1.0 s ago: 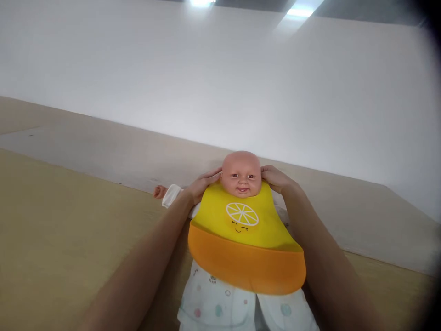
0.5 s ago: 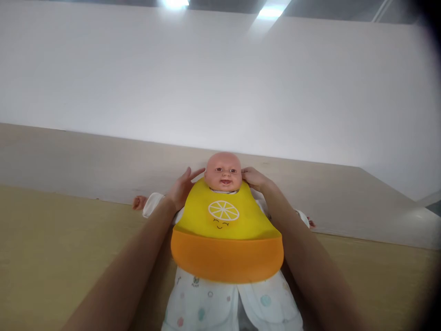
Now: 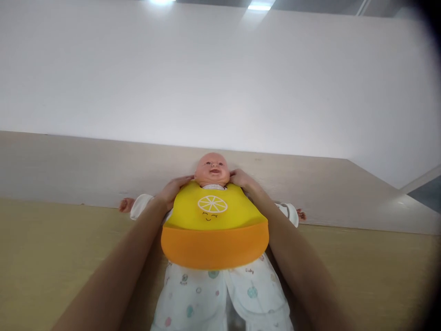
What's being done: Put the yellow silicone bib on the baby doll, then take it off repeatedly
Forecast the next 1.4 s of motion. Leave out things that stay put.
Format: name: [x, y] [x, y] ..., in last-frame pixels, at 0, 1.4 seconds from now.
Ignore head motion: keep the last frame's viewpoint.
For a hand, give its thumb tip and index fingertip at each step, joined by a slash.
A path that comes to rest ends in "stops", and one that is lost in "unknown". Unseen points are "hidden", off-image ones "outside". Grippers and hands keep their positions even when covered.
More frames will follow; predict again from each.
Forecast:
baby doll in white pajamas: [215, 259] [215, 279]
left hand: [196, 179]/[202, 178] [164, 241]/[167, 220]
right hand: [225, 185]/[224, 184] [267, 246]/[257, 224]

